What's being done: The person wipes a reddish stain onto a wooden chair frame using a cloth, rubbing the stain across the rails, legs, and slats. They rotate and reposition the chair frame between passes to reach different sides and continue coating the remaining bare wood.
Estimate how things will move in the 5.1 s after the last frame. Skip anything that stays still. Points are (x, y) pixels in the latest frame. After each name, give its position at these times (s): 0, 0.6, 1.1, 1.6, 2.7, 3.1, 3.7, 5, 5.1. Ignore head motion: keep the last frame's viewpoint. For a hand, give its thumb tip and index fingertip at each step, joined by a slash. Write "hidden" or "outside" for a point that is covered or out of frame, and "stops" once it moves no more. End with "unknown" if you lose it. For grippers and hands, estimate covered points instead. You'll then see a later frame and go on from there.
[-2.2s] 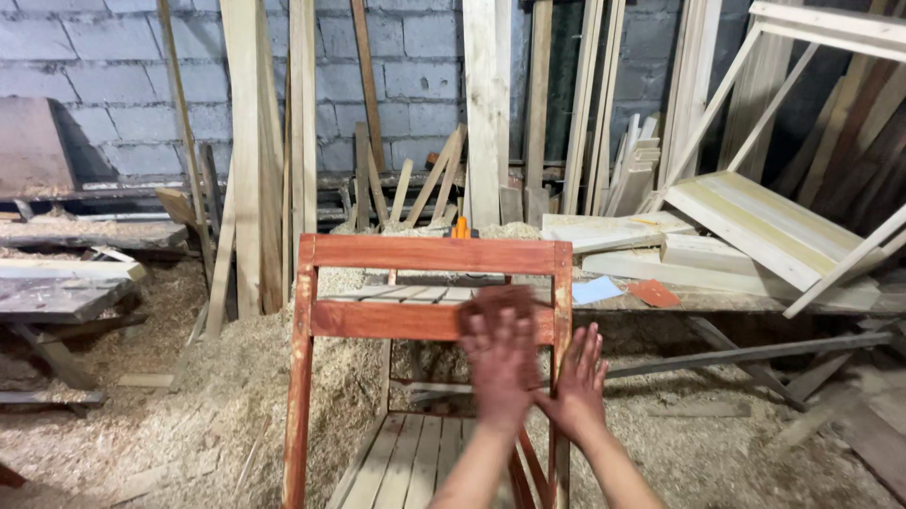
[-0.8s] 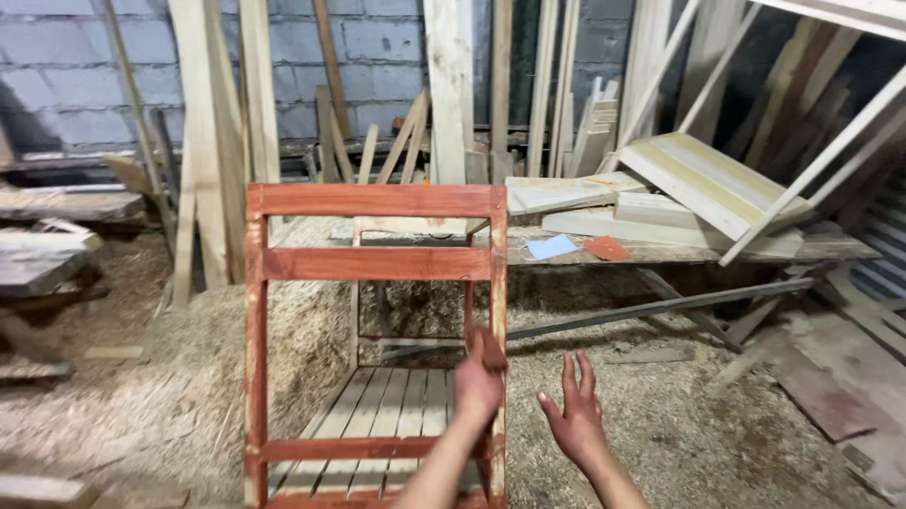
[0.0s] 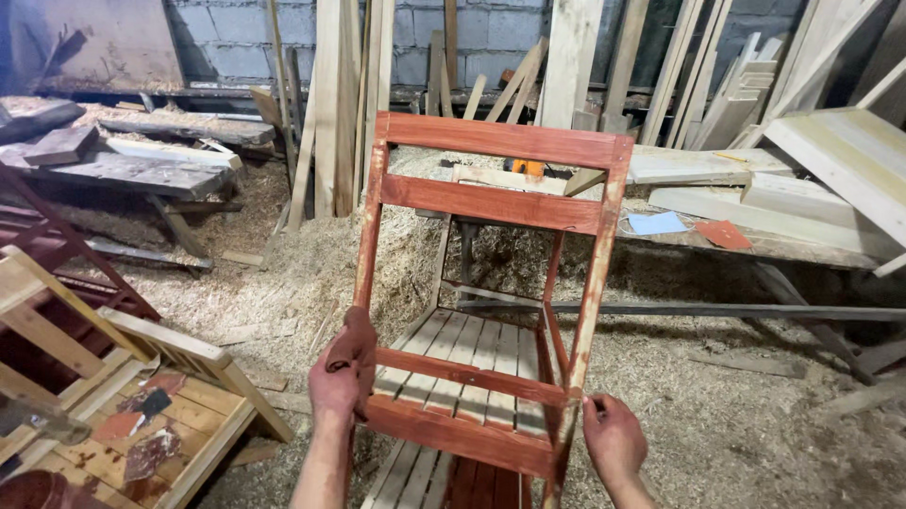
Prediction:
red-brown stained cloth: (357, 348) (484, 375) (400, 362) (542, 384) (388, 393) (534, 441) (396, 416) (348, 494) outside
left hand: (353, 357)/(345, 328) (503, 400)/(501, 364) (415, 357)/(422, 337) (561, 401)/(565, 373) (399, 417)/(398, 385) (553, 474)/(563, 439) (442, 451)/(417, 413) outside/(339, 486) outside/(356, 501)
right hand: (589, 400)/(593, 403) (582, 433)/(589, 437) (616, 457)/(623, 461) (611, 470)/(617, 471) (607, 506)/(610, 506) (590, 497)/(592, 498) outside outside outside

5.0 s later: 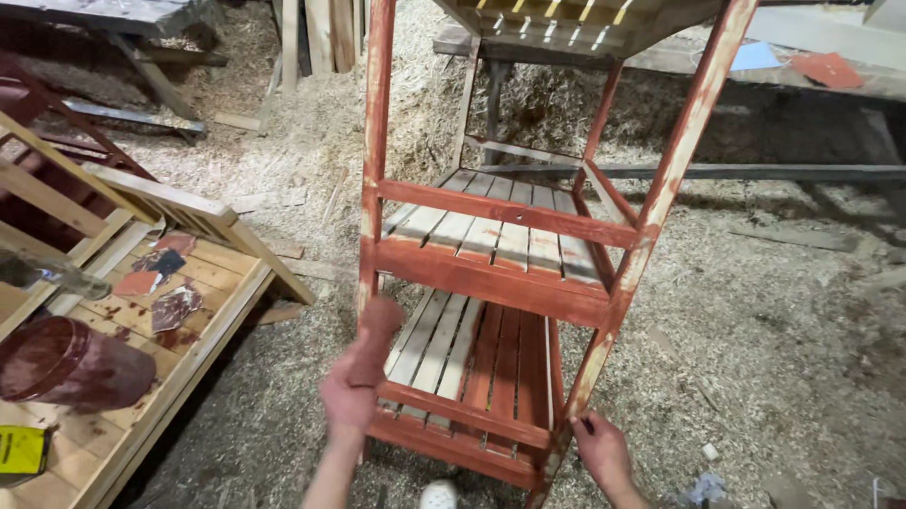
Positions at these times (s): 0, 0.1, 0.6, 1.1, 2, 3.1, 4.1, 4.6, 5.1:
red-brown stained cloth: (375, 336) (393, 355) (417, 392) (501, 420) (467, 434) (497, 443) (694, 304) (627, 157) (705, 72)
left hand: (370, 365)/(364, 329) (381, 376)/(384, 343) (432, 409)/(437, 389) (509, 439)/(519, 417) (499, 404)/(496, 394) (478, 443)/(494, 412) (712, 295)/(736, 266) (645, 170)/(617, 147) (706, 120)/(707, 55)
right hand: (568, 408)/(573, 407) (570, 417)/(578, 423) (568, 427)/(593, 447) (571, 426)/(591, 444) (600, 480)/(601, 492) (583, 433)/(565, 440) (699, 288)/(654, 271) (712, 143)/(702, 139) (741, 121)/(731, 120)

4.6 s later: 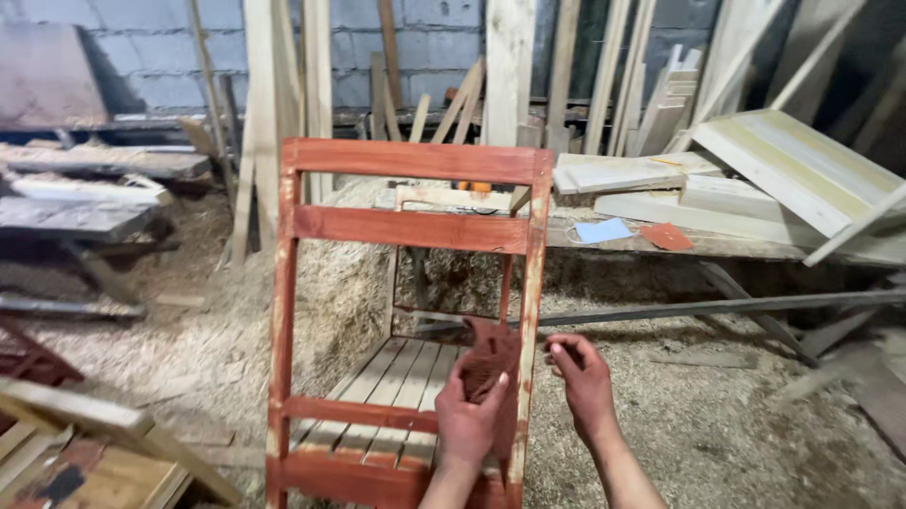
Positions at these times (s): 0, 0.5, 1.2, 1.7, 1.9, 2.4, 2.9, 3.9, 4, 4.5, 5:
red-brown stained cloth: (490, 368) (532, 302) (532, 160) (513, 322) (514, 377) (541, 154) (521, 289) outside outside (524, 378) outside
left hand: (504, 380)/(483, 358) (544, 334)/(528, 293) (547, 196)/(527, 152) (523, 352)/(507, 318) (520, 411)/(506, 369) (557, 181)/(539, 140) (537, 323)/(509, 283) outside/(501, 492) outside (538, 419)/(517, 380) outside
right hand: (555, 348)/(549, 343) (578, 323)/(572, 321) (589, 304)/(582, 304) (563, 331)/(555, 328) (555, 329)/(548, 315) (592, 305)/(588, 282) (582, 344)/(577, 327) outside/(560, 498) outside outside/(566, 487) outside

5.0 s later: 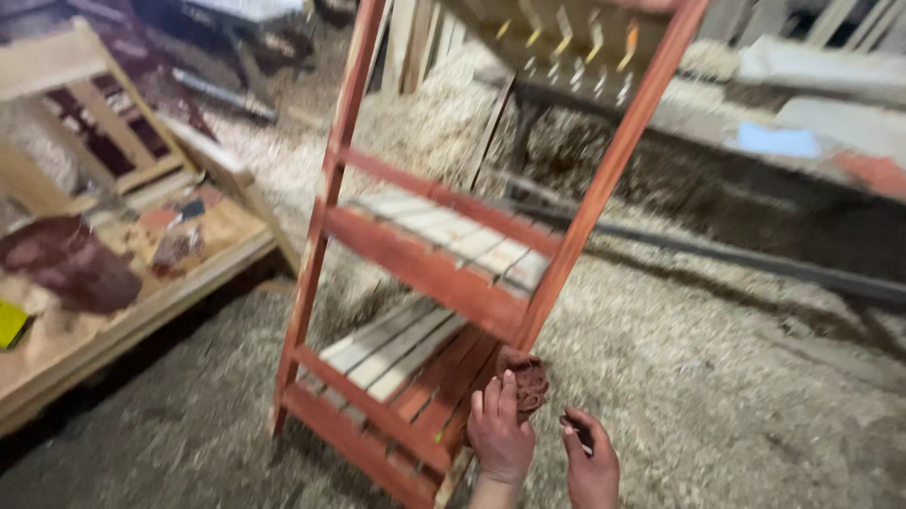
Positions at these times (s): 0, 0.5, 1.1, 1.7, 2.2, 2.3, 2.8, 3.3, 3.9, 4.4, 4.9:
red-brown stained cloth: (520, 385) (475, 470) outside outside outside outside outside outside (465, 486) (508, 408) (548, 333)
left hand: (520, 418)/(506, 369) (479, 495)/(463, 452) outside outside outside outside outside outside (443, 485)/(441, 497) (483, 384)/(475, 402) (518, 304)/(508, 328)
right hand: (564, 421)/(568, 402) (509, 494)/(512, 474) outside outside outside outside outside outside (559, 471)/(560, 447) (585, 425)/(586, 395) (644, 378)/(644, 344)

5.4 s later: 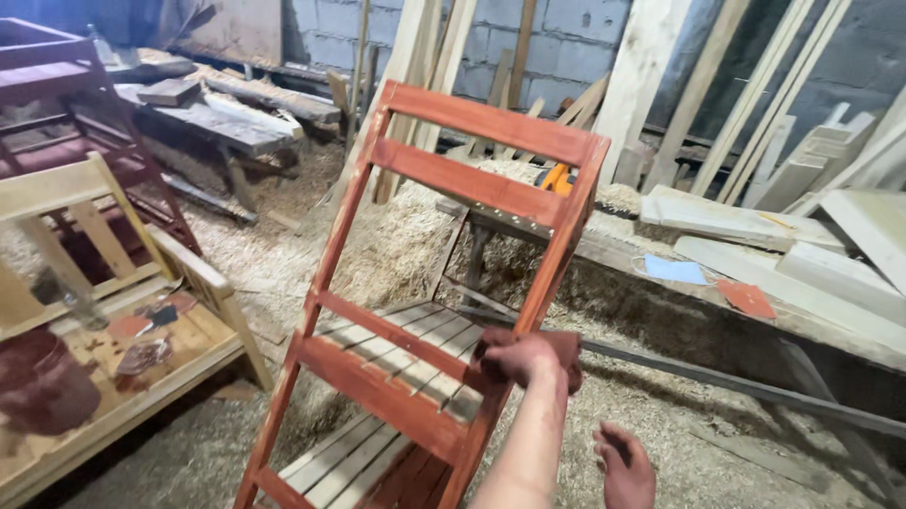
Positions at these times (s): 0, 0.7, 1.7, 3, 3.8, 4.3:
red-brown stained cloth: (532, 358) (551, 235) (676, 205) (429, 90) (386, 154) (537, 211)
left hand: (512, 327)/(490, 347) (596, 227)/(570, 232) (685, 208)/(677, 144) (435, 78)/(441, 89) (390, 170)/(384, 154) (548, 227)/(534, 201)
right hand: (599, 434)/(602, 412) (658, 288)/(661, 273) (679, 321)/(685, 306) (636, 288)/(645, 276) (580, 288)/(583, 277) (610, 349)/(616, 338)

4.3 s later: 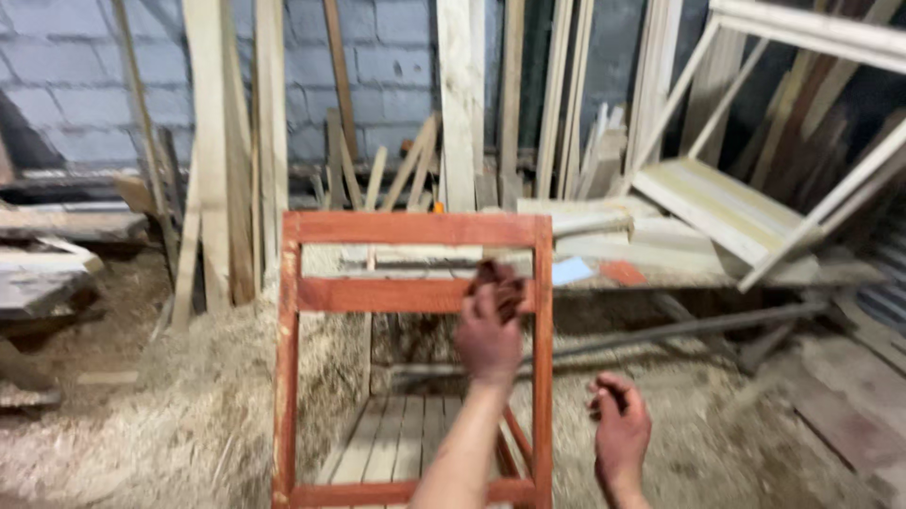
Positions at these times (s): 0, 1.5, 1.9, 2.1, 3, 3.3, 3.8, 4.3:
red-brown stained cloth: (497, 293) (256, 488) (295, 455) (298, 392) (303, 238) (297, 330) (294, 407) (296, 230)
left hand: (513, 305)/(492, 285) outside/(235, 487) (301, 472)/(282, 441) (305, 394)/(291, 377) (309, 266)/(300, 239) (305, 357)/(296, 338) (307, 425)/(284, 397) (311, 232)/(292, 213)
right hand: (603, 390)/(601, 377) (503, 428)/(499, 417) (424, 420)/(418, 410) (410, 411)/(405, 403) (381, 353)/(379, 341) (392, 394)/(387, 381) (393, 468)/(388, 452) (394, 385)/(393, 372)

